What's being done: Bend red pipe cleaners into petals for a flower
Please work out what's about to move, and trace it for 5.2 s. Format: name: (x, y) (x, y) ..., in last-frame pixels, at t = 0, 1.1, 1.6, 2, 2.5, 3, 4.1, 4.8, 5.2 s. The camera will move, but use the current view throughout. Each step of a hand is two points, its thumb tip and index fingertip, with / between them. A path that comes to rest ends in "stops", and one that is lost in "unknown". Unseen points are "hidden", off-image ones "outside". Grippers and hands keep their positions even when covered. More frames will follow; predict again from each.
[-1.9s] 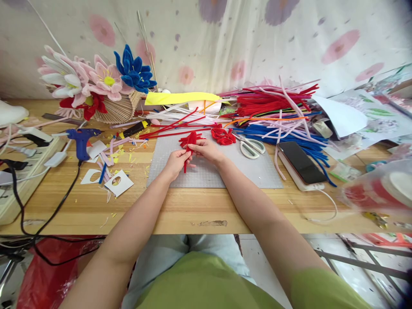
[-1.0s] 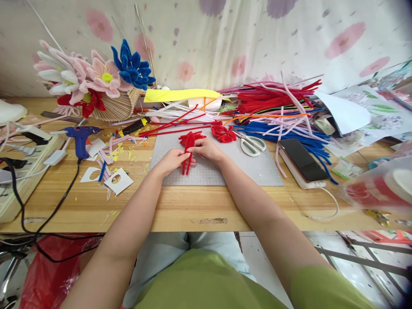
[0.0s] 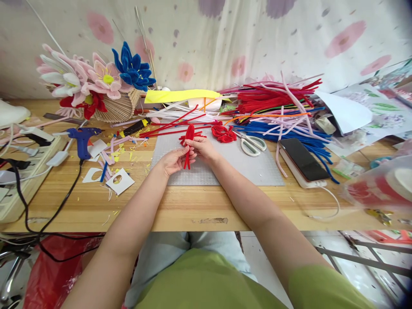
left hand: (189, 147)/(192, 149) (191, 154)/(192, 155) (186, 148)/(188, 149) (185, 145)/(186, 147) (191, 144)/(190, 144) (190, 145)/(193, 147) (184, 141)/(185, 145) (181, 141)/(181, 145) (189, 144)/(186, 148)
right hand: (184, 140)/(186, 145) (187, 142)/(193, 145) (186, 142)/(195, 147) (187, 140)/(189, 144) (188, 137)/(190, 142) (187, 140)/(187, 145) (187, 142)/(188, 146) (184, 144)/(187, 150) (185, 142)/(186, 145)

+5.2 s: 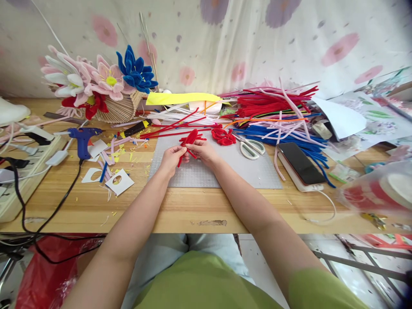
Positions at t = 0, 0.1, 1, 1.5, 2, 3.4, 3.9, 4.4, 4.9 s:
left hand: (189, 146)/(186, 150) (189, 147)/(187, 150) (191, 150)/(193, 153) (189, 148)/(188, 150) (191, 152)/(191, 155) (189, 149)/(188, 151) (191, 151)/(189, 155) (188, 146)/(182, 142) (190, 147)/(190, 145)
right hand: (186, 144)/(187, 147) (186, 145)/(186, 147) (189, 147)/(188, 143) (183, 144)/(188, 147) (186, 147)/(188, 149) (186, 143)/(189, 146) (187, 149)/(189, 149) (191, 140)/(197, 145) (189, 141)/(194, 146)

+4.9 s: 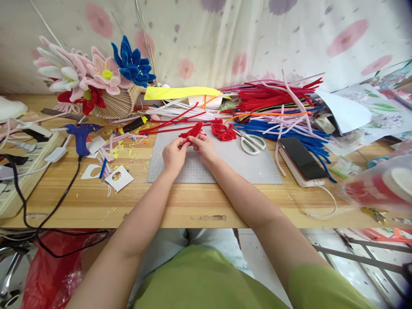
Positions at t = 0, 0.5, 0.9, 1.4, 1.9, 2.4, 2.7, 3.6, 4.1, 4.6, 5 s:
red pipe cleaner petal: (194, 133) (188, 139) (189, 140) (194, 135) (191, 136) (198, 132) (197, 132) (195, 134) (195, 134) (192, 133) (191, 149)
left hand: (189, 143)/(189, 141) (191, 148)/(191, 150) (191, 149)/(192, 151) (191, 147)/(189, 144) (188, 144)/(188, 146) (192, 144)/(187, 136) (190, 142)/(191, 138) (190, 147)/(190, 143) (188, 144)/(189, 144) (190, 143)/(190, 143) (194, 149)/(194, 151)

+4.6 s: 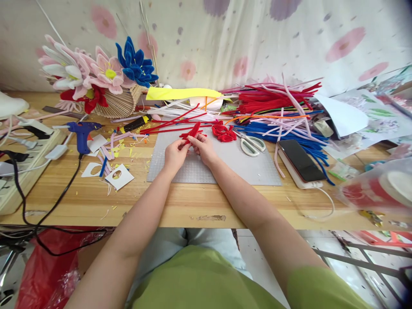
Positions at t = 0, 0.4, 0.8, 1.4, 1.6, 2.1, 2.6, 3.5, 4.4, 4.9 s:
red pipe cleaner petal: (193, 133) (192, 150) (189, 152) (188, 153) (187, 153) (188, 154) (187, 153) (183, 154) (181, 148) (177, 148)
left hand: (191, 144)/(191, 144) (195, 149)/(195, 151) (194, 152)/(190, 155) (192, 153)/(191, 156) (192, 154)/(191, 157) (194, 159)/(191, 162) (191, 159)/(187, 162) (191, 149)/(188, 150) (184, 140)/(179, 140) (183, 151)/(177, 148)
right hand: (190, 134)/(194, 141) (191, 137)/(193, 146) (189, 140)/(193, 150) (190, 142)/(188, 144) (189, 141)/(188, 144) (189, 140)/(191, 144) (193, 136)/(191, 145) (186, 142)/(192, 148) (183, 141)/(184, 144) (181, 153)/(185, 157)

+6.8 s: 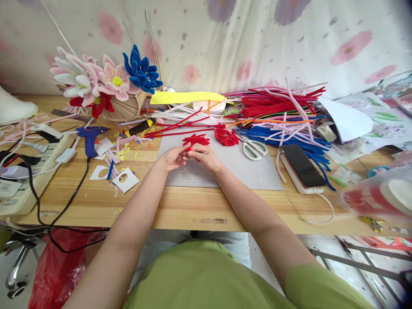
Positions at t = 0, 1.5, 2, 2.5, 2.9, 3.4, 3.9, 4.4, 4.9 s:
left hand: (192, 142)/(190, 149) (188, 141)/(187, 144) (190, 145)/(186, 146) (182, 141)/(181, 147) (187, 144)/(185, 148) (187, 143)/(184, 150) (189, 141)/(184, 148) (181, 138)/(181, 144) (190, 142)/(183, 150)

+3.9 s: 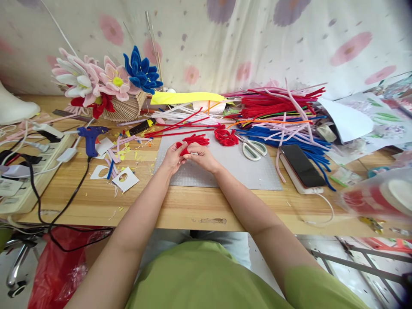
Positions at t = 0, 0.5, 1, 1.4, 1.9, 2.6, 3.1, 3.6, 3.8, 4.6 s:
red pipe cleaner petal: (183, 150) (181, 150) (182, 148) (183, 146) (182, 150) (184, 151) (185, 148) (188, 147) (187, 146) (189, 144)
left hand: (189, 141)/(184, 149) (180, 138)/(181, 144) (189, 142)/(183, 150) (192, 142)/(187, 148) (182, 141)/(179, 143) (188, 151)/(184, 147) (187, 148)/(184, 143) (190, 151)/(190, 144) (190, 150)/(188, 142) (191, 148)/(189, 142)
right hand: (182, 157)/(183, 162) (184, 158)/(183, 160) (186, 153)/(185, 156) (187, 153)/(187, 155) (184, 159)/(184, 158) (188, 152)/(188, 154) (186, 151)/(187, 149) (193, 149)/(191, 148) (191, 149)/(191, 148) (195, 146)/(194, 140)

